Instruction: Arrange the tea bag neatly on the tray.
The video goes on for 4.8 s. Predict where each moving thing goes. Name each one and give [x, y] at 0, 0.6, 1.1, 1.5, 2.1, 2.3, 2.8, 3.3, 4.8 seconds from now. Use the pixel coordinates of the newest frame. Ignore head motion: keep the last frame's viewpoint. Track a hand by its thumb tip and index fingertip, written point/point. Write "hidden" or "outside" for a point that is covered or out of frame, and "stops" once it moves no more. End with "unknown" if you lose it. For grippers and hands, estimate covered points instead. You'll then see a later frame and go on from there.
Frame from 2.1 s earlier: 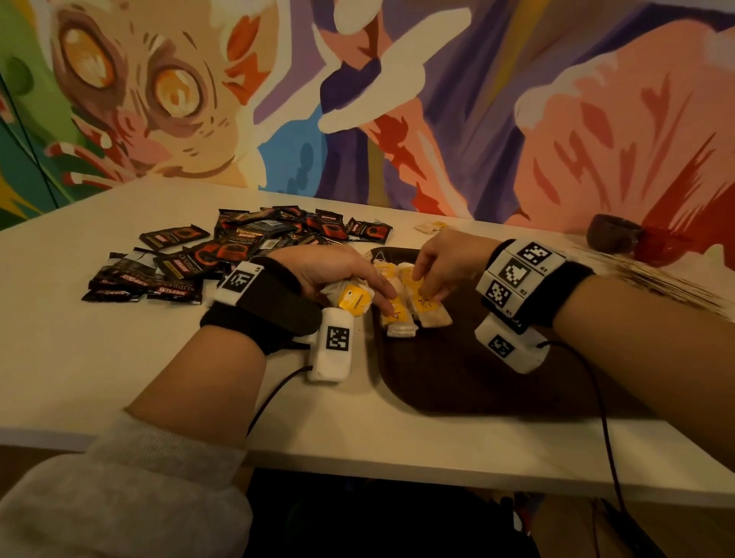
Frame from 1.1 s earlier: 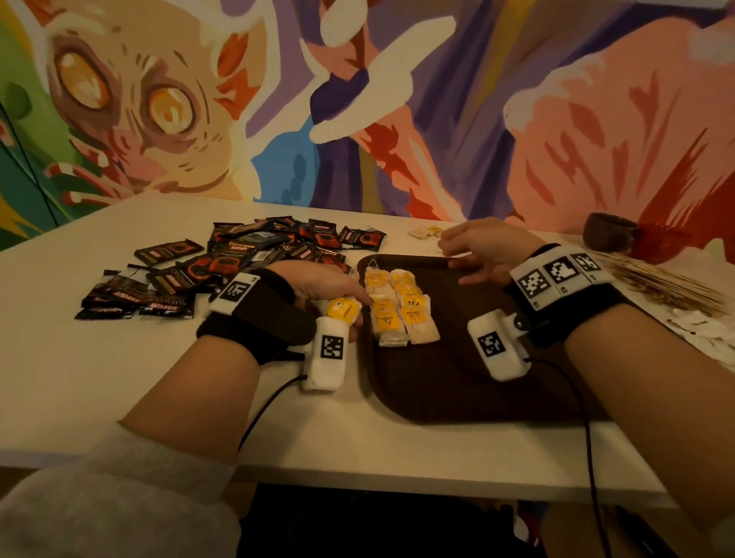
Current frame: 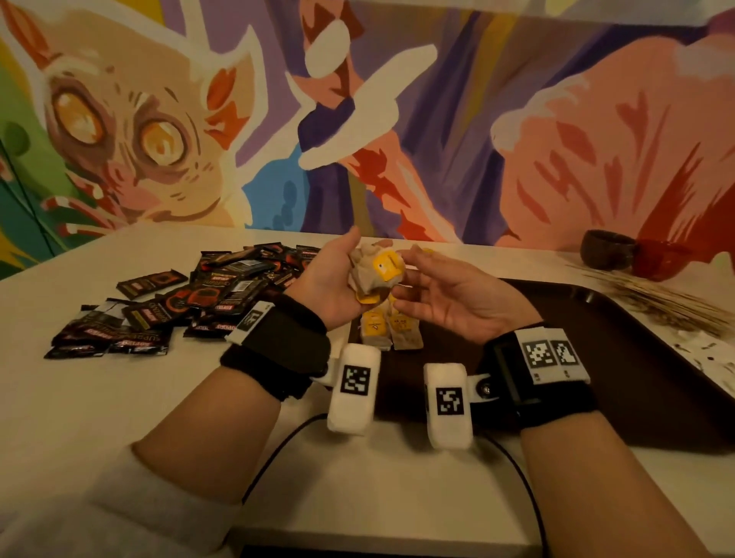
tea bag with yellow tag: [379, 270] [391, 277] [380, 261] [371, 261] [379, 333] [372, 330] [372, 331] [374, 336] [374, 336]
tea bag with yellow tag: hidden hidden hidden hidden [333, 250] [333, 252] [339, 253] [360, 257] [385, 290]
left hand: [356, 227]/[390, 243] [391, 246]/[408, 259] [362, 250]/[378, 246] [360, 255]/[373, 251] [327, 240]/[331, 240] [331, 242]/[334, 242] [337, 243]/[341, 241] [356, 246]/[364, 239] [374, 264]/[375, 271]
right hand: [406, 252]/[391, 254] [404, 266]/[398, 255] [408, 245]/[403, 241] [386, 254]/[382, 245] [389, 319]/[376, 318] [381, 314]/[372, 310] [374, 314]/[377, 306] [386, 227]/[376, 254] [388, 288]/[379, 280]

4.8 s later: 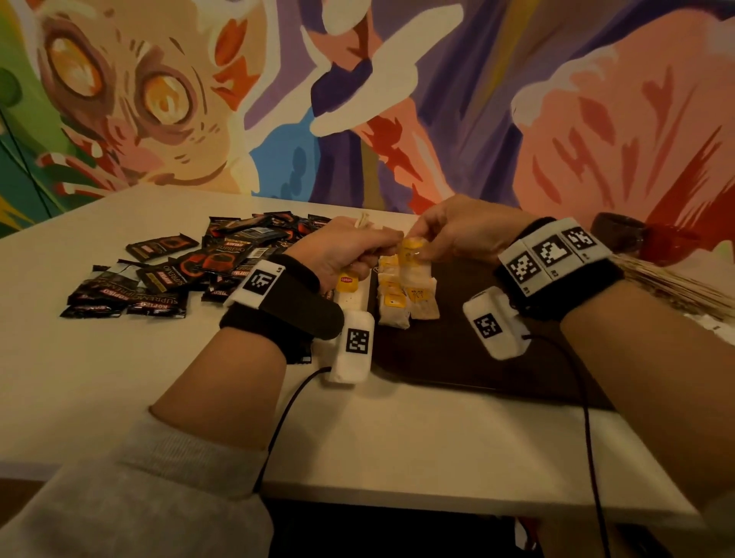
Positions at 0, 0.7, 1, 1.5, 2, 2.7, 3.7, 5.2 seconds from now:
tea bag with yellow tag: [413, 260] [424, 310] stops
tea bag with yellow tag: hidden hidden hidden hidden hidden [430, 228] [403, 241] [422, 309]
tea bag with yellow and red tag: hidden hidden hidden hidden hidden [370, 240] hidden [347, 211]
left hand: [398, 234]/[398, 242] [380, 207]/[386, 227] [358, 176]/[388, 220] [370, 188]/[391, 206] [390, 216]/[414, 224] [382, 214]/[395, 211] [402, 226]/[408, 237] [366, 197]/[378, 212]
right hand: [411, 259]/[402, 251] [428, 292]/[417, 288] [426, 297]/[416, 288] [422, 215]/[418, 216] [419, 240]/[407, 238] [446, 231]/[436, 227] [418, 227]/[414, 223] [427, 293]/[418, 292]

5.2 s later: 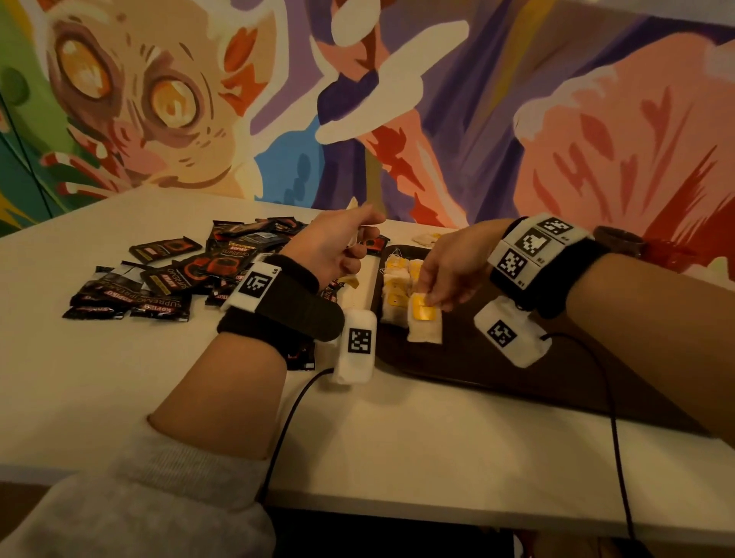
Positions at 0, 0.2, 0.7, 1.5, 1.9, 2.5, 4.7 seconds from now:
tea bag with yellow and red tag: [353, 219] [354, 218] [358, 218] [379, 223] [378, 243] [381, 236] [395, 320]
left hand: [372, 206]/[384, 220] [374, 208]/[383, 222] [363, 183]/[387, 204] [395, 207]/[409, 201] [381, 222]/[398, 227] [387, 247]/[392, 223] [392, 260]/[396, 271]
right hand: [431, 302]/[421, 300] [438, 305]/[429, 307] [423, 300]/[424, 295] [409, 267]/[395, 253] [487, 216]/[484, 208] [501, 211]/[496, 204] [405, 309]/[410, 304]

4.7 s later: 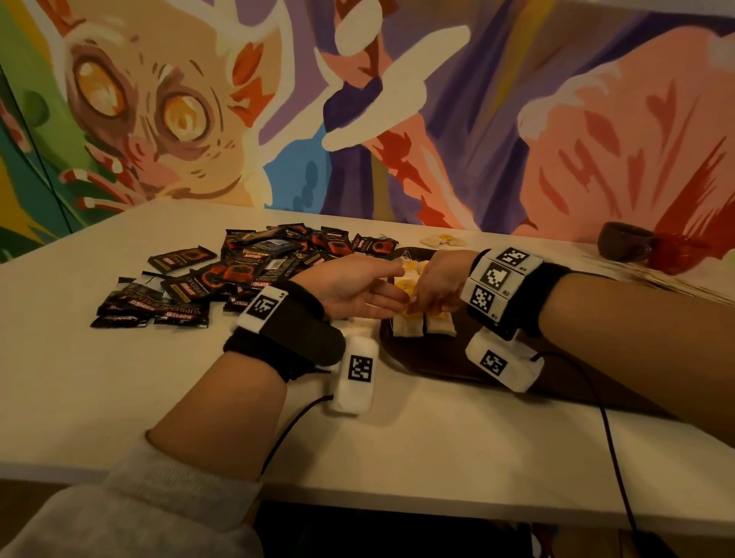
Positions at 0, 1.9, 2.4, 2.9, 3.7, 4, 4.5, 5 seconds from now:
tea bag with yellow tag: [450, 240] hidden [474, 204] [478, 221] [456, 234] [457, 243] [452, 261] [435, 297]
tea bag with yellow tag: [433, 242] hidden [453, 185] [450, 190] [419, 220] [422, 218] [427, 227] [399, 241]
left hand: [403, 263]/[407, 273] [436, 242]/[429, 245] [441, 186]/[449, 182] [433, 214]/[454, 189] [410, 211]/[428, 220] [413, 211]/[434, 214] [418, 218]/[436, 224] [394, 239]/[408, 225]
right hand: [417, 310]/[422, 305] [451, 238]/[453, 240] [482, 211]/[479, 199] [480, 236]/[468, 213] [460, 246]/[455, 217] [470, 239]/[469, 227] [448, 259]/[446, 232] [437, 288]/[431, 282]

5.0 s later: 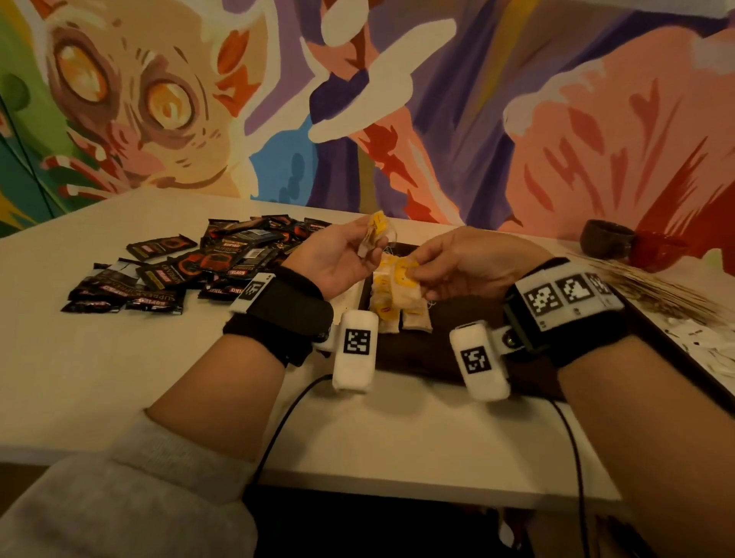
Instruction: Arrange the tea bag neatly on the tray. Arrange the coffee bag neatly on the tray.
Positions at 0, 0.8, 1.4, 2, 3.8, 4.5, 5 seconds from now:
tea bag with yellow tag: [405, 285] [416, 322] [414, 329] hidden hidden hidden hidden
tea bag with yellow tag: [374, 231] [385, 248] [399, 294] [412, 330] hidden hidden hidden
bunch of black coffee sachets: hidden hidden hidden hidden [278, 269] [284, 278] [329, 225]
left hand: [369, 229]/[383, 215] [385, 241]/[389, 221] [392, 284]/[403, 262] [408, 284]/[418, 295] [263, 274]/[285, 254] [284, 267]/[297, 255] [227, 183]/[245, 193]
right hand: [409, 277]/[402, 271] [419, 313]/[421, 310] [404, 289]/[402, 281] [421, 320]/[419, 318] [294, 264]/[303, 267] [286, 266]/[292, 266] [318, 233]/[321, 227]

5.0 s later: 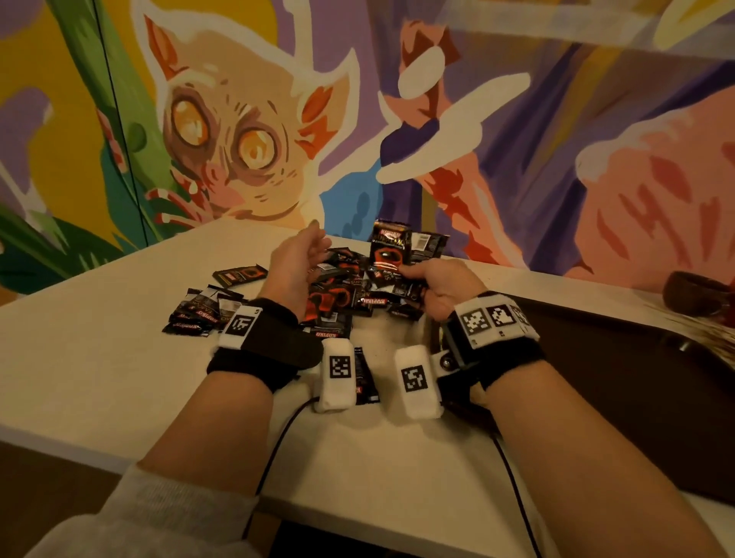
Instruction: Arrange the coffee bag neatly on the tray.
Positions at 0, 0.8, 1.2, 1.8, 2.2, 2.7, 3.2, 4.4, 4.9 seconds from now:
bunch of black coffee sachets: [402, 267] [459, 272] [438, 297] [424, 282] [418, 279] [425, 274] [411, 281] [428, 269] [442, 287]
black and red coffee sachet: [389, 246] [461, 238] [477, 260] [459, 270] [468, 269] [456, 267] hidden [441, 260] [519, 277]
left hand: [315, 225]/[327, 233] [474, 244]/[490, 259] [439, 284]/[450, 278] [440, 274]/[446, 244] [411, 261]/[401, 229] [409, 216]/[456, 244] [414, 236]/[436, 261] [434, 252]/[446, 250] [445, 315]/[444, 310]
right hand: [392, 275]/[394, 268] [463, 232]/[465, 247] [475, 264]/[473, 257] [457, 271]/[441, 268] [476, 265]/[468, 259] [452, 271]/[443, 263] [410, 263]/[421, 260] [442, 236]/[445, 219] [526, 283]/[521, 274]

